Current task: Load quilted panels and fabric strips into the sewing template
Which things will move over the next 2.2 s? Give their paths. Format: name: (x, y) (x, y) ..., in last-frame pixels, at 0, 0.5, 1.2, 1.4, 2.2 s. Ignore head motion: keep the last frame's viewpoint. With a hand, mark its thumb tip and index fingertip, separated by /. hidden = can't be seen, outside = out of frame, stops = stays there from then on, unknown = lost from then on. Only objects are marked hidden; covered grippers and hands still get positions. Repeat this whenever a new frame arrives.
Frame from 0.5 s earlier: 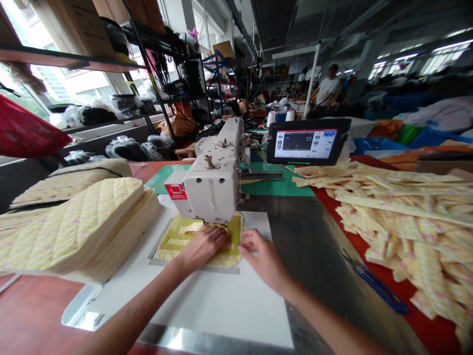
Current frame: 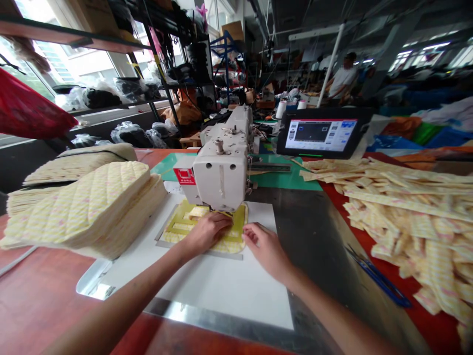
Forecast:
left hand: (227, 229)/(235, 226) (217, 225)/(232, 224) (224, 225)/(232, 223) (223, 221)/(231, 220) (223, 229)/(231, 228)
right hand: (245, 235)/(241, 231) (240, 229)/(231, 226) (249, 227)/(238, 224) (246, 227)/(237, 226) (250, 237)/(237, 233)

